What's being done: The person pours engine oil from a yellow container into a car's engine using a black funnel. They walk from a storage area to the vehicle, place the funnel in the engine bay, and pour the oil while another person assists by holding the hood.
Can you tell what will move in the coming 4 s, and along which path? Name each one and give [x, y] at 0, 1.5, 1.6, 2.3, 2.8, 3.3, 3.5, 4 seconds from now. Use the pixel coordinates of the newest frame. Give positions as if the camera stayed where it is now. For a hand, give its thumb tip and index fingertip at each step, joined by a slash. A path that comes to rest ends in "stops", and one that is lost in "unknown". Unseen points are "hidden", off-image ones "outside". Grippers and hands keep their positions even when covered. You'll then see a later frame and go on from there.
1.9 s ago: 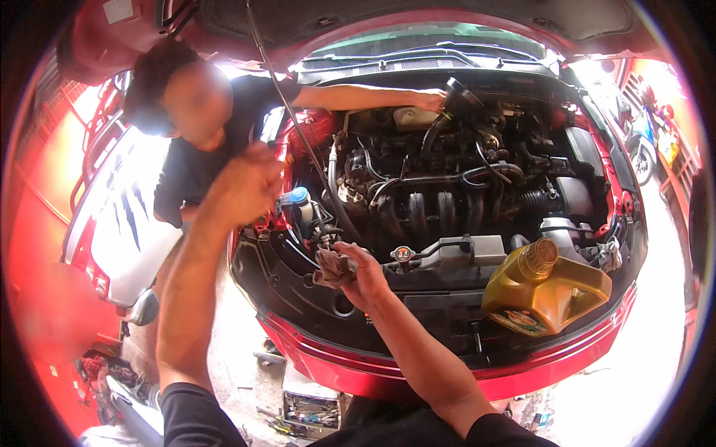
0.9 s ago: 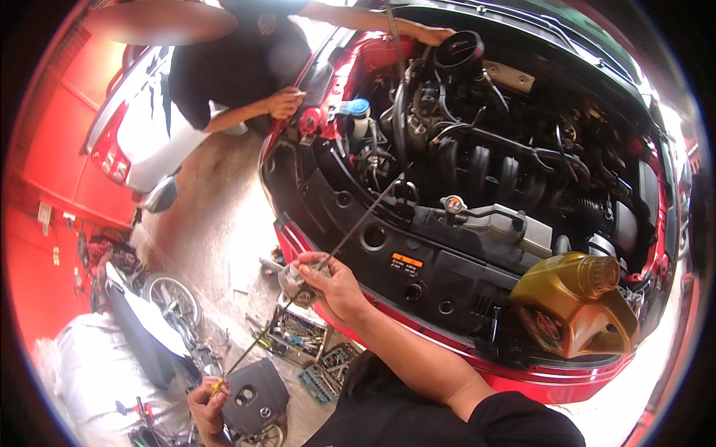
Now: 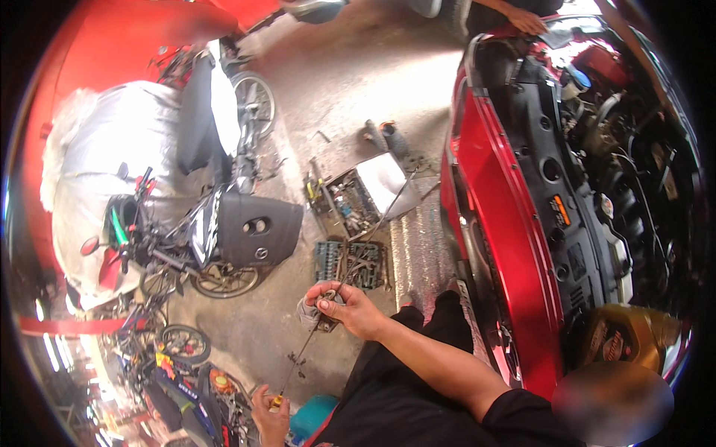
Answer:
oil dipstick with yellow handle: [333, 296] [321, 335] [322, 336] [324, 336] [328, 337] [340, 329] [345, 323] [351, 322]
dirty grey rag: [318, 307] [306, 339] [307, 338] [316, 327] [326, 322] [344, 292] [357, 280] [390, 246]
left hand: [287, 400]/[272, 392] [311, 415]/[307, 407] [310, 413]/[306, 405] [306, 405]/[303, 396] [309, 403]/[306, 393] [315, 405]/[314, 397] [315, 403]/[314, 395] [310, 395]/[311, 387]
right hand: [319, 303]/[311, 295] [321, 343]/[312, 327] [318, 341]/[313, 327] [319, 326]/[315, 322] [329, 317]/[327, 315] [350, 285]/[352, 282] [360, 272]/[362, 270] [402, 230]/[402, 226]

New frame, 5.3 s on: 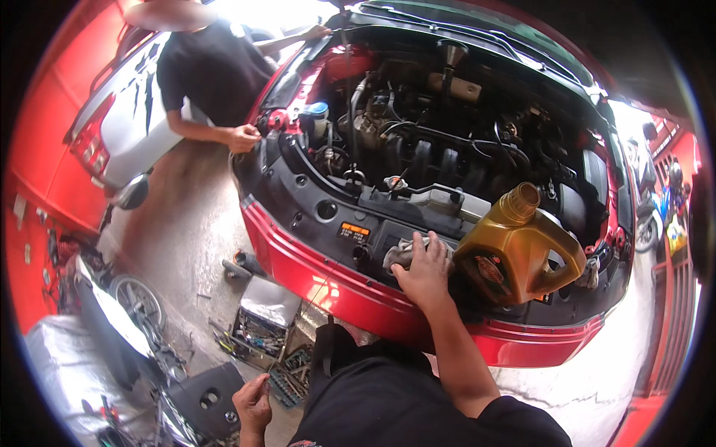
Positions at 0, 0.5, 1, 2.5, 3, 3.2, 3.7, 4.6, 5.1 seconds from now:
oil dipstick with yellow handle: hidden [336, 241] [327, 173] [434, 73] [423, 100] [420, 109] stops
left hand: [265, 386]/[264, 378] [233, 324]/[245, 310] [213, 255]/[214, 239] [434, 52]/[430, 48] [408, 121]/[406, 119] [402, 107]/[401, 97] [534, 223]/[536, 202] [509, 223]/[512, 195] [530, 219]/[519, 205]
right hand: [401, 258]/[422, 230] [401, 180]/[388, 186] [408, 131]/[401, 128] [382, 173]/[381, 171] [443, 314]/[449, 303] [500, 334]/[499, 334] [551, 266]/[566, 256] [536, 270]/[538, 265] [536, 269]/[541, 270]

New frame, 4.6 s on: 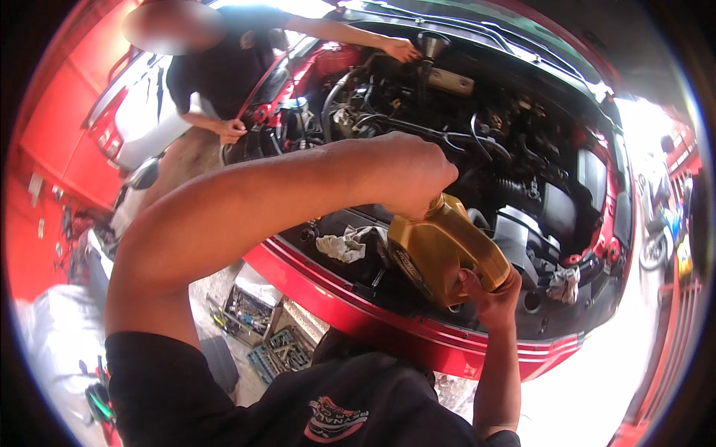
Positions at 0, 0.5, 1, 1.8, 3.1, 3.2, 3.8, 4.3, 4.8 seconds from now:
yellow engine oil jug: [445, 253] [445, 258] [498, 241] [536, 119] [503, 81] [500, 80] [496, 72] [498, 67] [499, 62]
yellow jug cap: hidden hidden [359, 161] [338, 219] stops
left hand: [420, 215]/[431, 185] [442, 212]/[434, 196] [374, 171]/[355, 151] [462, 192]/[436, 142] [499, 106]/[484, 99] [498, 105]/[482, 98] [506, 112]/[483, 92] [505, 107]/[485, 95] [505, 108]/[488, 97]
right hand: [465, 272]/[470, 267] [464, 270]/[474, 273] [548, 262]/[558, 259] [570, 98]/[574, 89] [496, 54]/[500, 45] [497, 52]/[500, 44] [477, 41]/[484, 37] [483, 35]/[489, 31] [480, 33]/[483, 28]

